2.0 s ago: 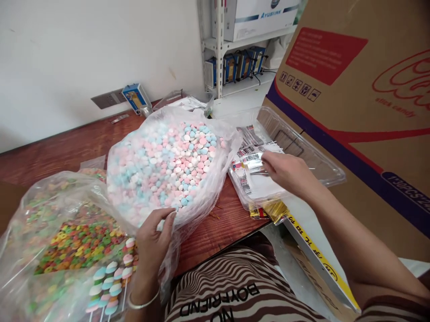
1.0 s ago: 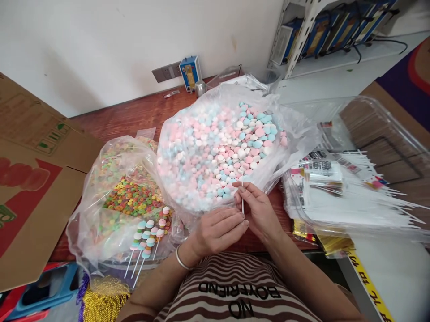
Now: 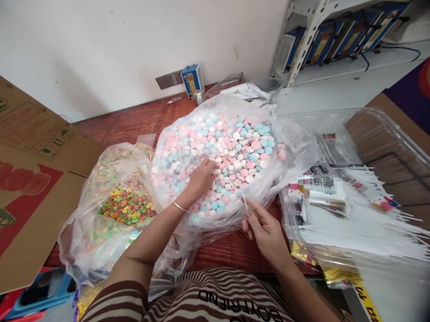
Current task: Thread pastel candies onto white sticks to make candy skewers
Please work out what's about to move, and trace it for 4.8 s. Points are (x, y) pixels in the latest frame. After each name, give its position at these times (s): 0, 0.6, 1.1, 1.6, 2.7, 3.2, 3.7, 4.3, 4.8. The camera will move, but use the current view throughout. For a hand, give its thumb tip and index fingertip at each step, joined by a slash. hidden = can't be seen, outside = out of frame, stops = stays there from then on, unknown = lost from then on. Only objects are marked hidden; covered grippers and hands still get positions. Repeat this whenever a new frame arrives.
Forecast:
white stick: (245, 203) (246, 207) (245, 208) (243, 208) hidden hidden (242, 220) (226, 213) (226, 213)
pink and white candy: hidden hidden (218, 160) (216, 170) (213, 196) (213, 197) (210, 193) (209, 193) (217, 201)
left hand: (216, 174)/(218, 172) (220, 172)/(222, 169) (217, 162)/(216, 160) (214, 168)/(214, 168) (218, 200)/(214, 191) (219, 202)/(216, 192) (216, 198)/(209, 184) (216, 197)/(210, 191) (219, 206)/(219, 198)

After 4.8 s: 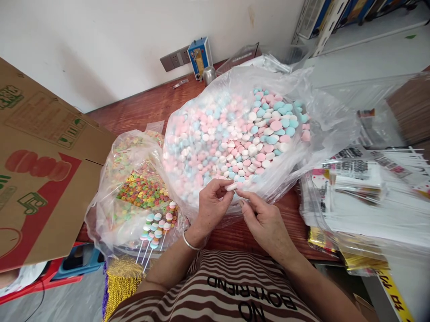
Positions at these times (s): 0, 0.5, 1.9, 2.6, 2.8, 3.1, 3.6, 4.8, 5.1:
white stick: (241, 199) (244, 222) (181, 220) (190, 223) (186, 224) (186, 226) (193, 223) (251, 198) (263, 195)
pink and white candy: (230, 187) hidden (178, 218) (188, 223) (183, 223) (183, 225) (190, 219) (250, 190) (262, 188)
yellow candy ring: hidden hidden (169, 210) (184, 219) (179, 219) (179, 220) (187, 215) (248, 184) (260, 183)
orange-yellow candy ring: hidden hidden hidden hidden hidden hidden (177, 211) (247, 181) (259, 180)
left hand: (233, 191)/(232, 184) (183, 203)/(182, 192) (169, 212)/(169, 211) (165, 199)/(170, 198) (160, 200)/(165, 196) (167, 198)/(169, 200) (178, 214)/(176, 210) (229, 178)/(234, 174) (232, 180)/(231, 177)
right hand: (242, 202)/(233, 194) (231, 200)/(233, 204) (183, 223)/(185, 231) (192, 229)/(193, 234) (188, 230)/(188, 234) (188, 230)/(189, 236) (198, 230)/(192, 227) (251, 200)/(246, 210) (263, 199)/(255, 206)

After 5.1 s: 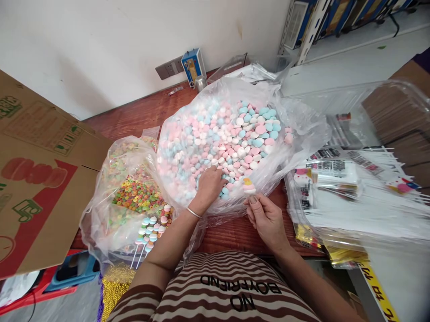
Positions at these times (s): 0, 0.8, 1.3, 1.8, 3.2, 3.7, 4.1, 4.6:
white stick: (251, 195) (244, 196) (236, 196) (232, 201) (227, 198) (212, 213) (194, 213) (190, 213)
pink and white candy: (249, 189) (243, 189) (234, 191) (229, 195) (225, 191) (204, 200) (189, 206) (186, 206)
yellow candy ring: (248, 183) (242, 185) (231, 186) (227, 190) (223, 186) (202, 196) (186, 203) (183, 203)
orange-yellow candy ring: (247, 181) (242, 182) (230, 183) (226, 188) (223, 185) (201, 195) (185, 202) (182, 201)
blue and white candy: hidden hidden (218, 168) (218, 178) (219, 180) (197, 190) (181, 197) (179, 198)
left hand: (224, 182)/(224, 179) (220, 163)/(223, 158) (221, 170)/(218, 164) (224, 185)/(218, 174) (213, 182)/(212, 171) (192, 183)/(201, 191) (155, 199)/(171, 191) (147, 193)/(146, 194)
right hand: (250, 198)/(244, 206) (247, 199)/(243, 209) (238, 200)/(237, 210) (233, 206)/(236, 218) (226, 199)/(233, 212) (212, 218)/(214, 220) (196, 220)/(199, 223) (193, 219)/(195, 225)

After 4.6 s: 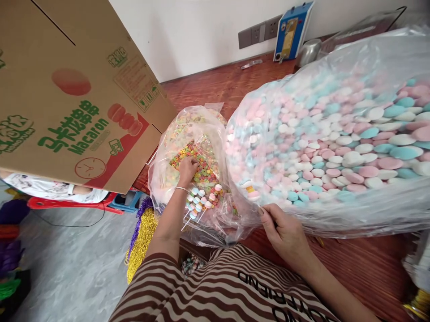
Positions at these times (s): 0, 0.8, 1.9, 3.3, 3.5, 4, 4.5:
white stick: (257, 204) (256, 203) (250, 203) (283, 212) (284, 213) (288, 208) (311, 209)
pink and white candy: (253, 195) (252, 196) (245, 196) (279, 204) (279, 205) (286, 200) (309, 200)
yellow candy ring: (251, 190) (249, 192) (242, 191) (275, 197) (276, 198) (283, 193) (309, 194)
orange-yellow candy ring: (249, 188) (247, 190) (241, 189) (274, 195) (275, 196) (282, 191) (309, 192)
blue and white candy: (247, 183) (245, 186) (237, 184) (271, 188) (271, 189) (285, 185) (316, 187)
orange candy ring: hidden hidden (221, 171) (264, 180) (268, 182) (284, 176) (317, 180)
left hand: (198, 164)/(198, 165) (197, 165)/(200, 165) (221, 171)/(217, 173) (266, 183)/(262, 177) (268, 185)/(268, 179) (295, 171)/(291, 171) (311, 169)/(320, 172)
right hand: (261, 212)/(259, 218) (261, 211)/(259, 218) (255, 211)/(256, 222) (292, 222)/(288, 235) (293, 223)/(289, 234) (296, 218)/(289, 224) (316, 211)/(308, 219)

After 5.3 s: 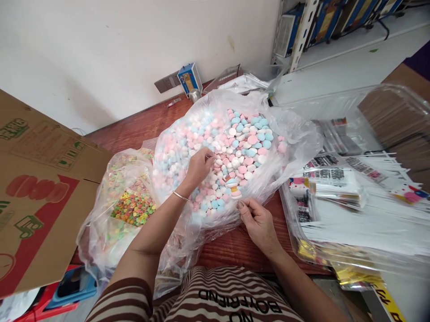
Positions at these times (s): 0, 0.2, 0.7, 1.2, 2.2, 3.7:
white stick: (238, 201) (238, 201) (240, 200) (244, 197) (243, 197) (195, 264)
pink and white candy: (236, 194) (236, 194) (238, 193) (243, 190) (242, 190) (194, 253)
yellow candy ring: (234, 190) (235, 190) (236, 188) (242, 186) (239, 186) (206, 227)
orange-yellow candy ring: (234, 188) (234, 188) (235, 186) (242, 184) (239, 184) (205, 224)
blue and white candy: (232, 182) (233, 182) (234, 181) (240, 179) (238, 179) (186, 236)
orange candy ring: (231, 178) (231, 178) (233, 177) (239, 174) (236, 175) (196, 214)
left hand: (212, 159)/(214, 158) (218, 167)/(222, 164) (216, 167)/(214, 173) (213, 171)/(217, 166) (215, 178)/(215, 175) (194, 214)/(192, 203)
right hand: (240, 204)/(239, 214) (240, 204)/(239, 213) (241, 204)/(240, 212) (247, 201)/(245, 209) (244, 201)/(243, 210) (214, 243)/(224, 257)

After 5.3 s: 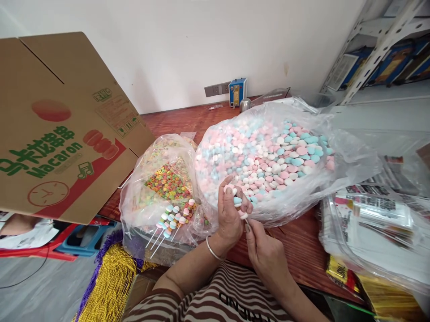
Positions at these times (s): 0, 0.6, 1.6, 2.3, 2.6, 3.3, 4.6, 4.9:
white stick: (246, 221) (235, 219) hidden (152, 234) (152, 234) (152, 234) hidden hidden
pink and white candy: (243, 215) (231, 215) hidden (156, 225) (156, 225) (156, 225) hidden hidden
blue and white candy: (237, 201) (229, 203) hidden (159, 217) (159, 217) (159, 217) hidden hidden
pink and white candy: (230, 190) (221, 191) hidden (162, 210) (162, 210) (162, 210) hidden hidden
white stick: hidden hidden hidden (260, 216) (255, 210) (272, 209) (280, 210) (280, 212)
left hand: (230, 185)/(233, 179) (221, 192)/(223, 187) (222, 185)/(220, 181) (264, 197)/(265, 191) (260, 198)/(254, 194) (256, 193)/(258, 186) (258, 182)/(261, 179) (257, 185)/(263, 179)
right hand: (247, 227)/(242, 221) (231, 225)/(229, 227) (418, 226)/(421, 244) (255, 248)/(245, 240) (269, 235)/(256, 225) (275, 221)/(272, 215) (283, 218)/(280, 209) (282, 217)/(278, 209)

